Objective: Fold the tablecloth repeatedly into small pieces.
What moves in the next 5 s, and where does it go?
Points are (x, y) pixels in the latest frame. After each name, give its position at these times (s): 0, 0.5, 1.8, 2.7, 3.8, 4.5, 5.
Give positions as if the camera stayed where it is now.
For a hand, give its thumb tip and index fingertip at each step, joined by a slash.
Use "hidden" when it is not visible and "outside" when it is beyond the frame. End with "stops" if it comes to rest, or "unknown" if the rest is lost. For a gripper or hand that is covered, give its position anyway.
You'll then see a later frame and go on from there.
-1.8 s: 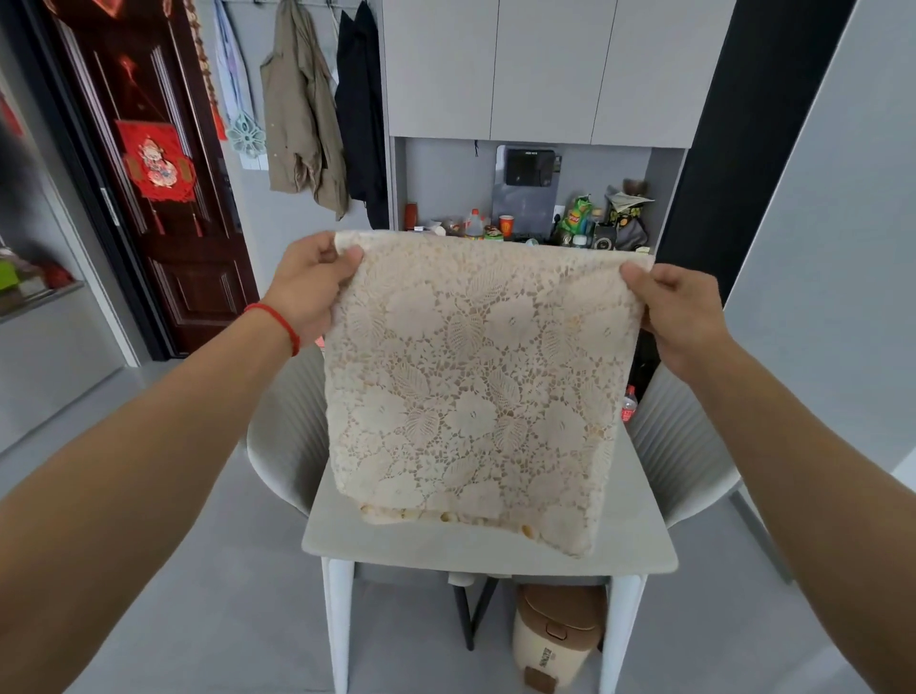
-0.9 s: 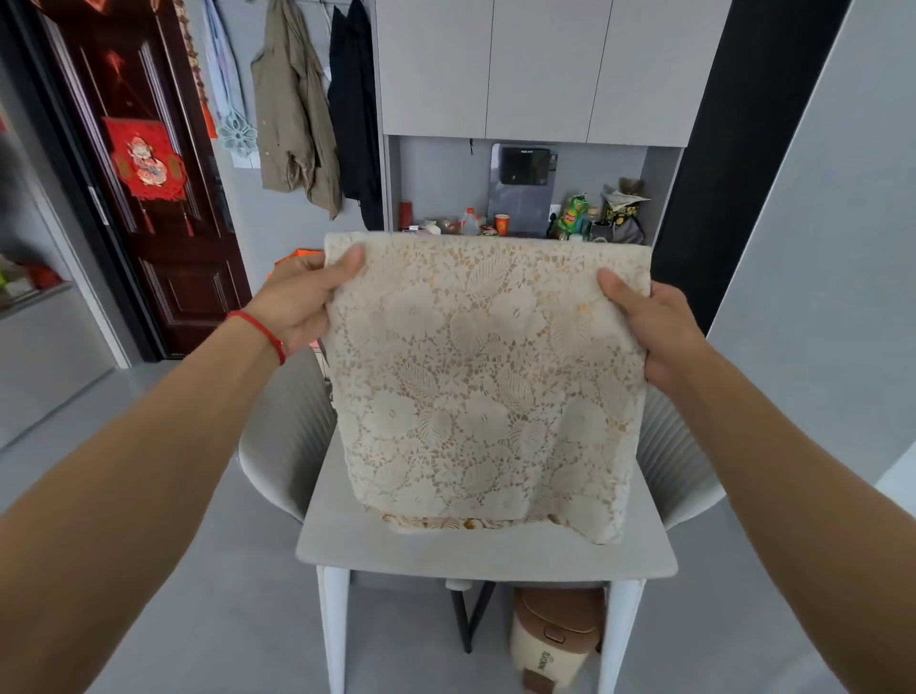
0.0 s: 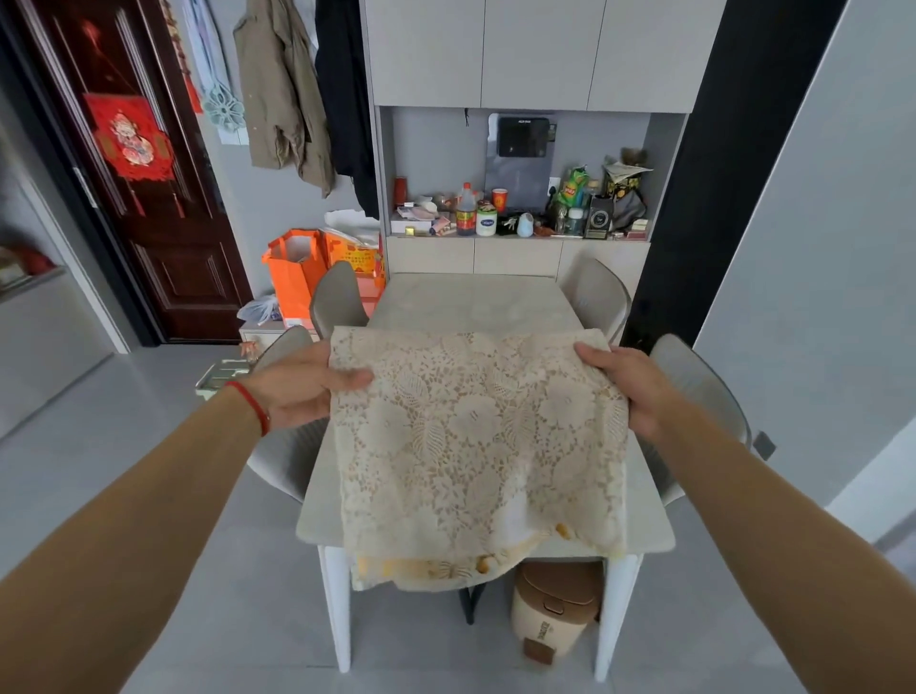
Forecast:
cream lace tablecloth: (479, 446) (477, 442) (461, 361) (466, 317) (437, 432) (437, 486) (438, 460)
left hand: (372, 380)/(388, 356) (371, 374)/(390, 365) (329, 311)/(332, 277) (318, 271)/(311, 276) (400, 411)/(414, 392) (404, 455)/(400, 436) (389, 439)/(399, 418)
right hand: (569, 352)/(564, 356) (579, 358)/(573, 368) (593, 306)/(588, 274) (597, 234)/(588, 233) (589, 357)/(509, 375) (483, 433)/(469, 436) (475, 443)/(478, 421)

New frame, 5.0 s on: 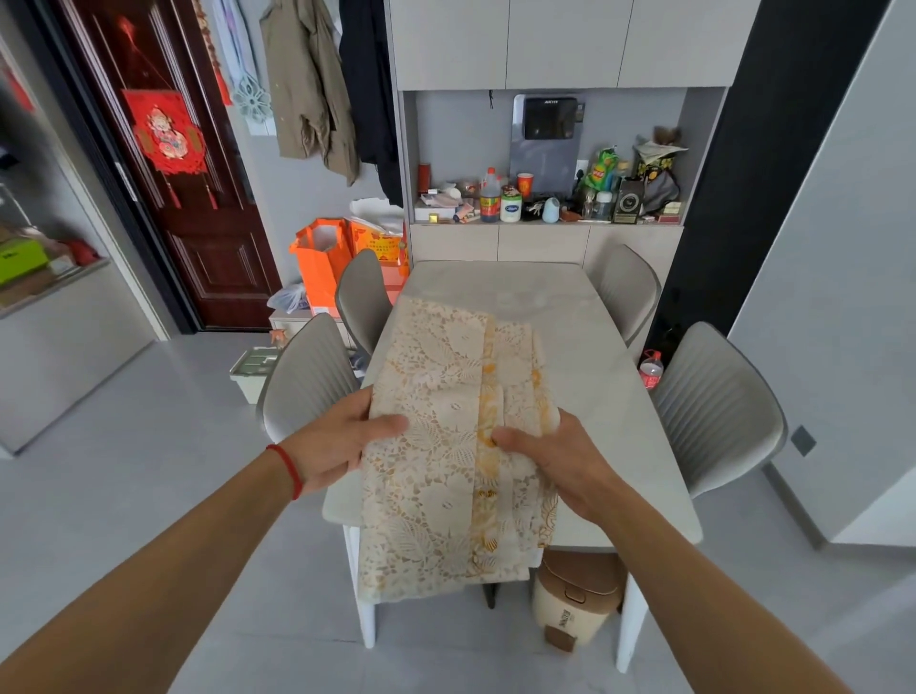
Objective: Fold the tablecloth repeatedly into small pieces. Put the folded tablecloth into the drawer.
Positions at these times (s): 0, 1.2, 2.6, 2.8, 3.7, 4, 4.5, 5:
cream lace tablecloth: (457, 444) (477, 388) (443, 546) (372, 534) outside outside hidden hidden
left hand: (408, 422)/(419, 402) (403, 321)/(422, 304) (384, 463)/(392, 456) (283, 495)/(321, 493) outside outside unknown
right hand: (494, 428)/(497, 406) (536, 353)/(524, 351) (424, 410)/(468, 437) (366, 403)/(406, 434) outside outside unknown

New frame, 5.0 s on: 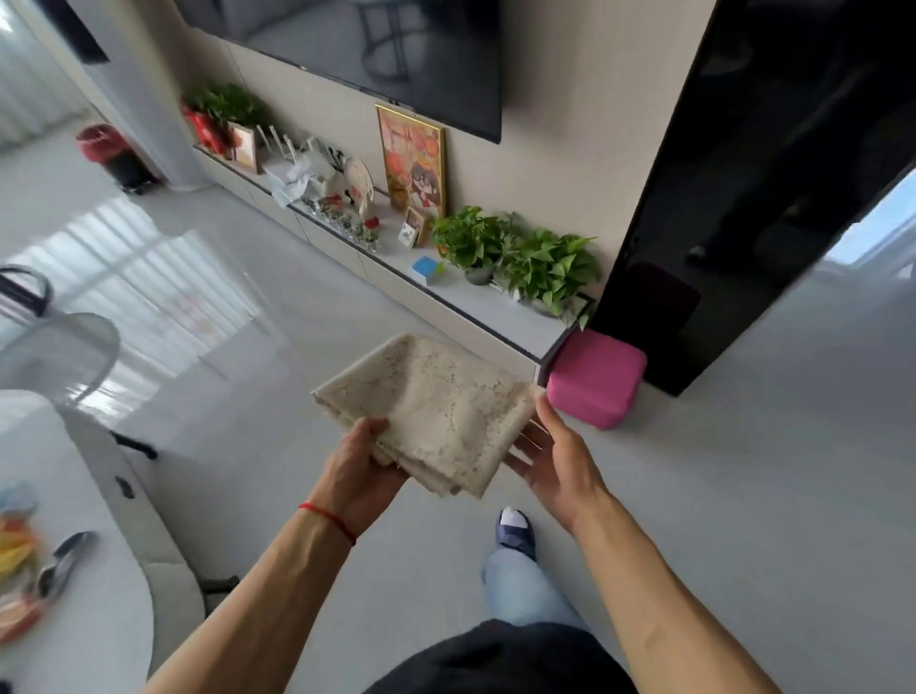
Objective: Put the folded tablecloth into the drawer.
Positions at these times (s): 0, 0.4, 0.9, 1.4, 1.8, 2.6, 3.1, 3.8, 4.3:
cream lace tablecloth: (434, 409) (426, 283) (444, 286) (486, 319) stops
light gray cabinet drawer: (449, 323) (449, 323) (449, 323) (449, 323) (449, 323) (449, 323) (495, 355) (459, 353) (446, 358)
left hand: (393, 425)/(405, 411) (388, 274)/(395, 273) (402, 266)/(404, 272) (456, 309)/(456, 302) (450, 320)/(450, 318) (449, 342)/(449, 342) (440, 319)/(443, 330) (440, 326)/(438, 331) (449, 352)/(440, 355)
right hand: (528, 397)/(503, 401) (460, 287)/(468, 274) (468, 288)/(479, 289) (504, 330)/(513, 325) (506, 343)/(516, 342) (508, 380)/(508, 380) (520, 380)/(522, 384) (484, 364)/(484, 362) (469, 374)/(472, 382)

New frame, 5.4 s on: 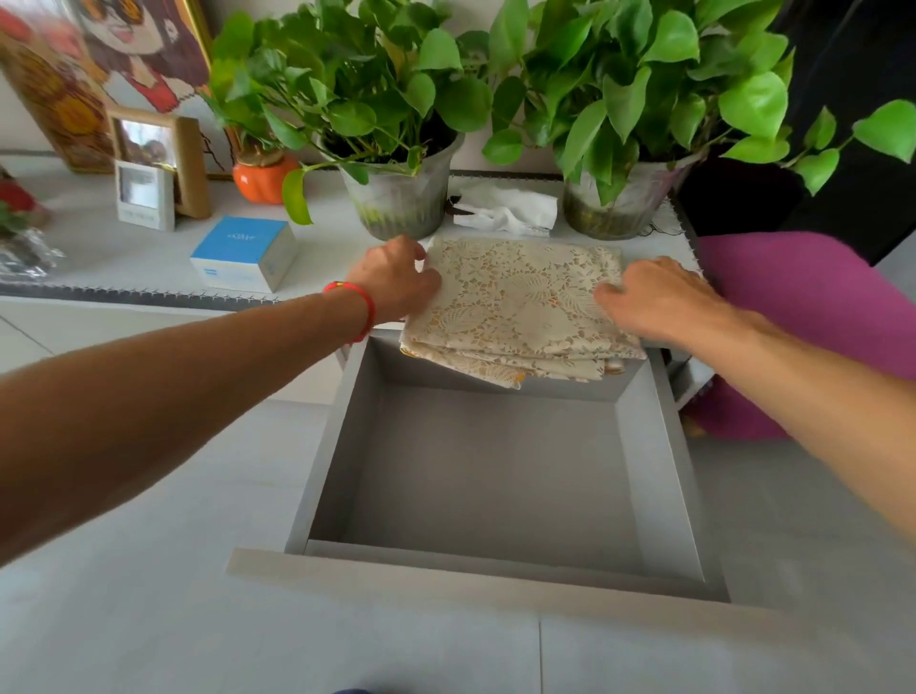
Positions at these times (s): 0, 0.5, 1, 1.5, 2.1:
cream lace tablecloth: (521, 306) (521, 418) (497, 476) (503, 464) (503, 464)
light gray cabinet drawer: (508, 501) (508, 501) (508, 501) (518, 522) (527, 419)
left hand: (430, 273)/(421, 257) (423, 387)/(434, 366) (418, 440)/(418, 416) (491, 602)/(512, 531) (454, 413)/(477, 318)
right hand: (601, 282)/(632, 315) (599, 404)/(619, 379) (575, 466)/(574, 440) (549, 614)/(523, 534) (552, 414)/(579, 316)

